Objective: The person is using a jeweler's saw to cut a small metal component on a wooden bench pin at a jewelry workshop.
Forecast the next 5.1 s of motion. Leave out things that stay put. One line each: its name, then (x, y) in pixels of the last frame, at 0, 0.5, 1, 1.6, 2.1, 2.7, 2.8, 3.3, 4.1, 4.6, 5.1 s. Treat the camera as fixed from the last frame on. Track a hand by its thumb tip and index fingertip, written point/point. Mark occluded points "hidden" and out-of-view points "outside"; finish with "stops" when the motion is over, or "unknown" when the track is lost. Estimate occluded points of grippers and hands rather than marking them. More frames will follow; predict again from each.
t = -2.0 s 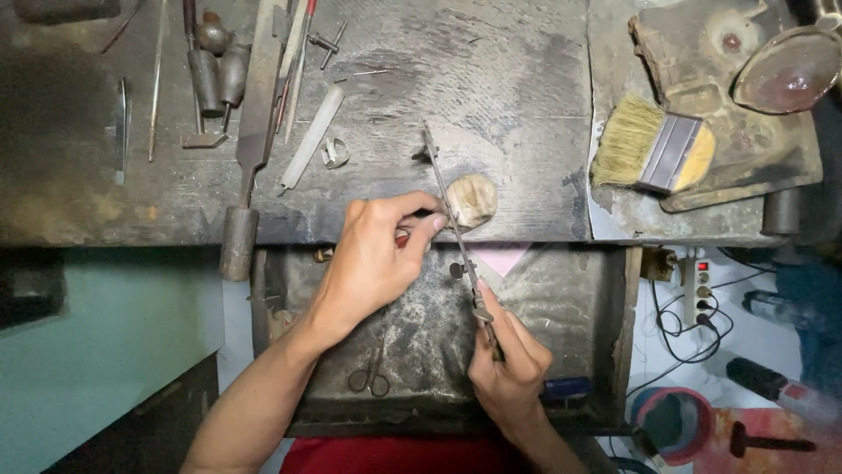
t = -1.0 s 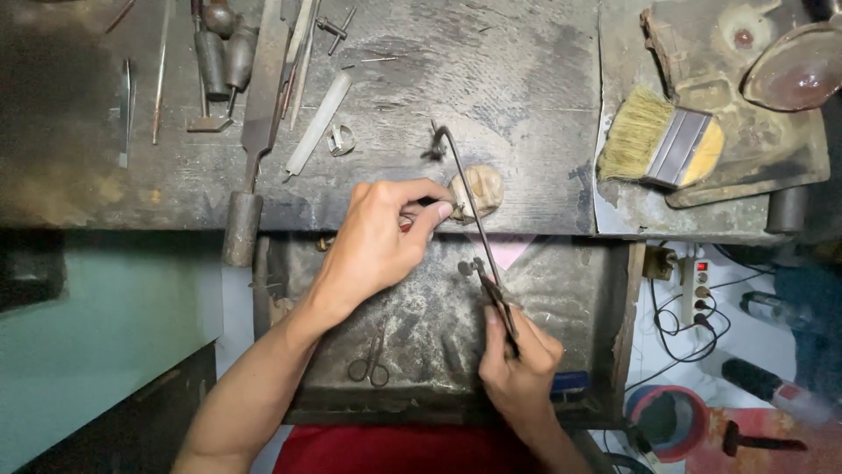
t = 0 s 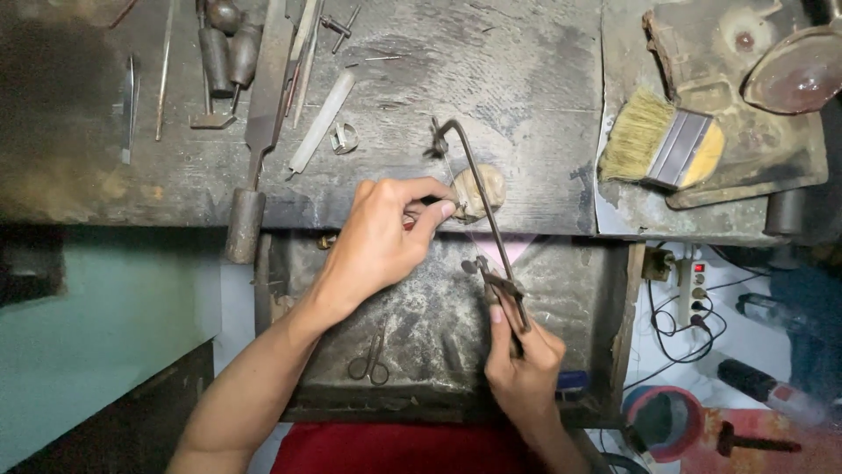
jeweler's saw: (493, 226) (496, 248) (495, 242) (484, 214) (492, 229) (489, 220) (486, 212) (497, 241) (502, 253) (492, 234) (503, 242)
right hand: (493, 314)/(499, 287) (498, 334)/(503, 311) (498, 323)/(500, 299) (489, 296)/(492, 270) (494, 315)/(495, 292) (490, 302)/(495, 277) (487, 291)/(487, 268) (492, 319)/(498, 294) (494, 327)/(499, 304) (483, 313)/(489, 294) (490, 324)/(495, 301)

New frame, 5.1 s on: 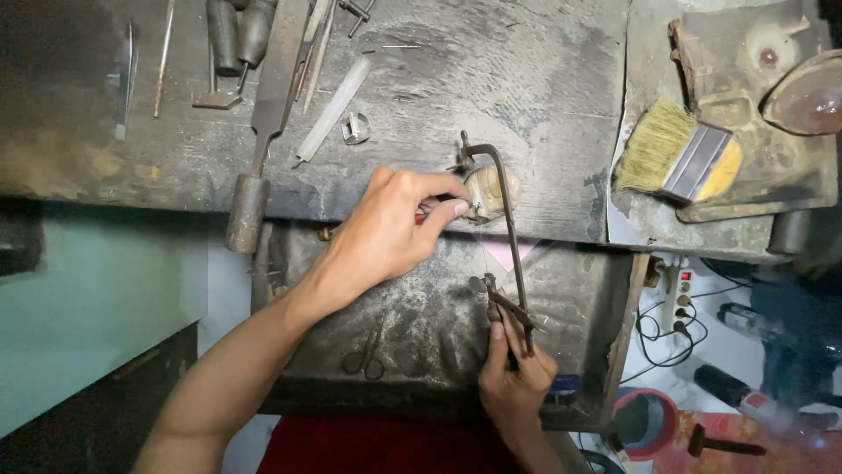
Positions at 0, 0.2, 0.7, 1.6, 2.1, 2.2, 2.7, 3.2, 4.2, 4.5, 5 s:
jeweler's saw: (513, 245) (509, 219) (512, 246) (508, 241) (500, 215) (501, 229) (509, 256) (507, 243) (505, 252) (501, 223) (505, 253)
right hand: (495, 328)/(502, 305) (491, 308)/(498, 284) (506, 339)/(510, 315) (502, 327)/(508, 298) (496, 300)/(499, 278) (497, 314)/(500, 291) (503, 340)/(508, 318) (500, 321)/(503, 298) (495, 330)/(504, 307) (490, 303)/(493, 284) (494, 328)/(502, 305)

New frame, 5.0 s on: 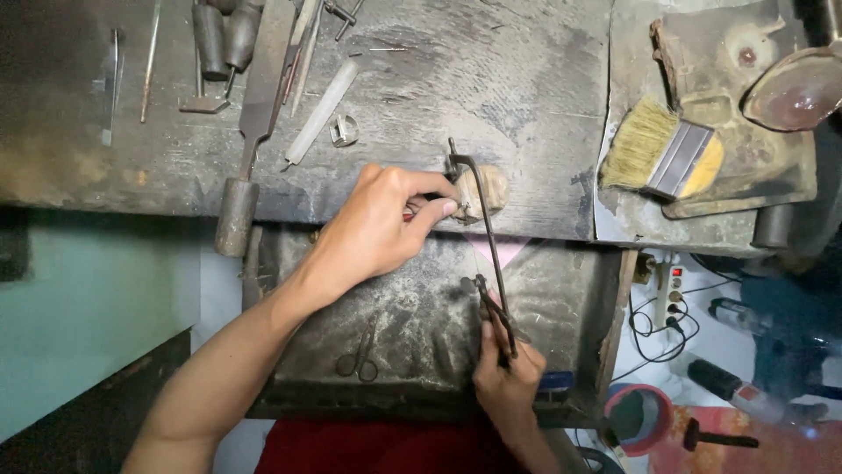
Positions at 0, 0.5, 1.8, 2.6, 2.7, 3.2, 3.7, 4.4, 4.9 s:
jeweler's saw: (493, 253) (497, 240) (492, 254) (579, 242) (581, 242) (607, 243) (586, 241) (480, 257) (518, 253)
red-handled pliers: (416, 209) (415, 212) (415, 213) (408, 225) (406, 225) (351, 162) (282, 152) (390, 306) (292, 193)
small metal piece: (463, 205) (462, 206) (462, 209) (455, 206) (446, 207) hidden hidden (421, 263) (432, 242)
white wax candle: (321, 112) (321, 112) (321, 112) (321, 112) (321, 112) (321, 112) (322, 108) (456, 277) (323, 130)
left hand: (457, 209)/(460, 203) (455, 208)/(459, 201) (456, 209)/(460, 203) (443, 216)/(450, 205) (438, 220)/(438, 208) (337, 169)/(352, 131) (305, 141)/(297, 111) (430, 303)/(442, 284) (315, 171)/(313, 148)
right hand: (484, 327)/(492, 304) (494, 327)/(500, 299) (483, 329)/(489, 305) (523, 325)/(535, 307) (523, 322)/(533, 304) (531, 326)/(542, 309) (523, 325)/(537, 307) (481, 338)/(492, 316) (491, 333)/(506, 319)

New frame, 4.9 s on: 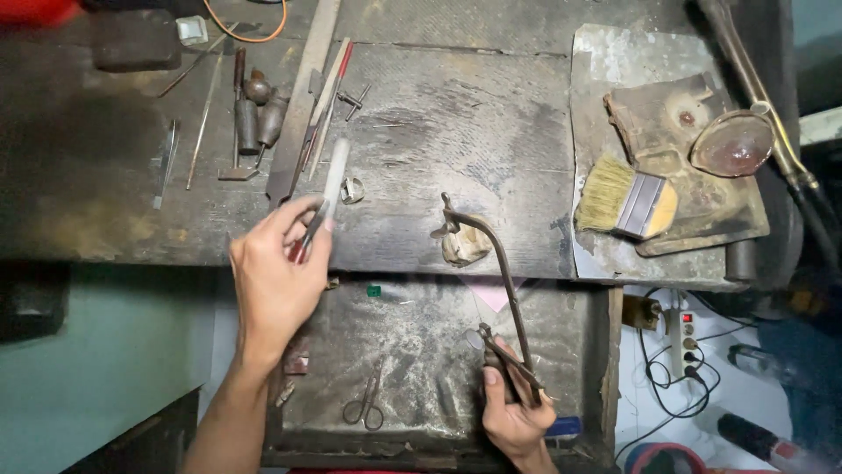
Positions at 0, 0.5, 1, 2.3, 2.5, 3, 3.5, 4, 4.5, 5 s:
jeweler's saw: (509, 292) (613, 262) (610, 162) (628, 182) (630, 182) (629, 184) (622, 183) (612, 182) (613, 185) (605, 187)
red-handled pliers: (307, 240) (398, 282) (440, 303) stops
small metal piece: (425, 278) (434, 257) (480, 286) (484, 288) (488, 288) (488, 290) stops
left hand: (326, 222)/(324, 203) (426, 281)/(429, 252) (462, 306)/(471, 290) (461, 305)/(472, 288) (465, 306)/(475, 288) (466, 307)/(476, 289) (467, 306)/(479, 289) (467, 307)/(479, 290) (461, 308)/(478, 289) (452, 311)/(475, 292)
right hand: (488, 370)/(501, 355) (497, 355)/(512, 348) (486, 288)/(509, 249) (487, 292)/(516, 252) (487, 293)/(518, 252) (486, 295)/(518, 250) (485, 298)/(516, 250) (483, 298)/(510, 248) stops

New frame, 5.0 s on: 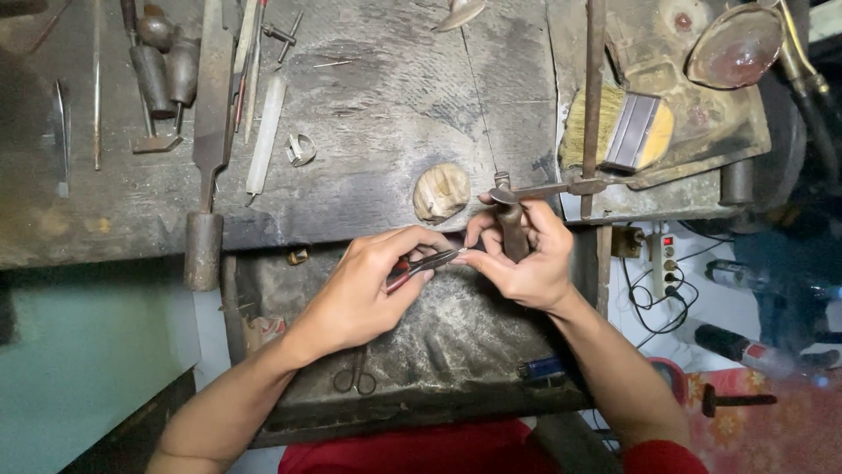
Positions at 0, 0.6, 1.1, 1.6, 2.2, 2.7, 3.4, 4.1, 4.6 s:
jeweler's saw: (592, 112) (592, 109) (596, 105) (590, 108) (587, 104) (597, 110) (600, 111) (532, 218) (555, 239)
red-handled pliers: (418, 266) (417, 262) (418, 264) (419, 267) (419, 269) (398, 270) (410, 270) (393, 243) (387, 231)
small metal piece: (462, 252) (459, 246) (459, 248) (460, 251) (460, 253) (450, 245) (459, 251) (434, 210) (429, 194)
left hand: (428, 276)/(451, 252) (425, 268)/(448, 244) (429, 273)/(450, 249) (432, 275)/(449, 252) (437, 270)/(450, 250) (429, 261)/(441, 249) (435, 260)/(448, 253) (427, 222)/(422, 222) (416, 206)/(417, 197)
right hand: (462, 253)/(484, 199) (463, 246)/(481, 200) (462, 249)/(484, 201) (462, 253)/(483, 204) (461, 254)/(481, 207) (464, 258)/(487, 209) (462, 253)/(484, 208) (519, 328)/(495, 335) (575, 338)/(512, 328)

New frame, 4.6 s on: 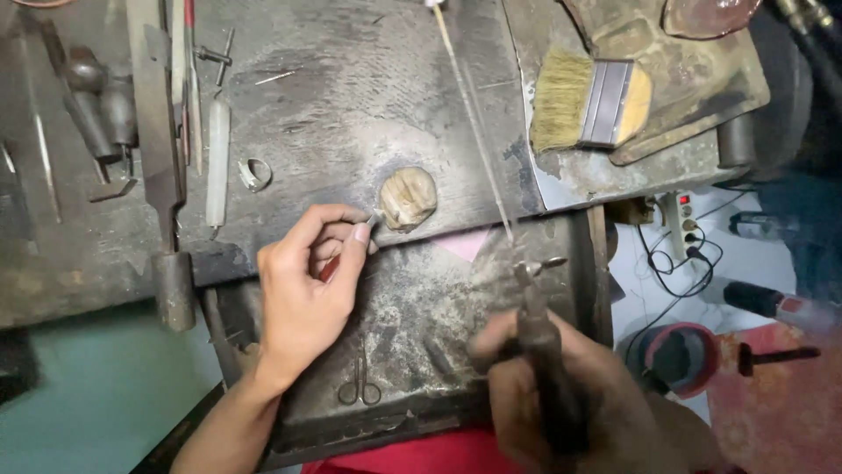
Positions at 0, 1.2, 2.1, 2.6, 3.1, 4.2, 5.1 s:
jeweler's saw: (516, 250) (442, 201) (430, 214) (452, 188) (452, 185) (466, 217) (450, 194)
red-handled pliers: (337, 261) (343, 240) (342, 246) (335, 243) stops
left hand: (364, 230)/(366, 219) (378, 219)/(388, 210) (375, 222)/(382, 208) (370, 222)/(380, 211) stops
right hand: (541, 363)/(481, 350) (443, 306)/(444, 276) (439, 321)/(438, 295) (440, 300)/(438, 265) (444, 297)/(441, 263) (461, 325)/(459, 295) (448, 303)/(444, 274)

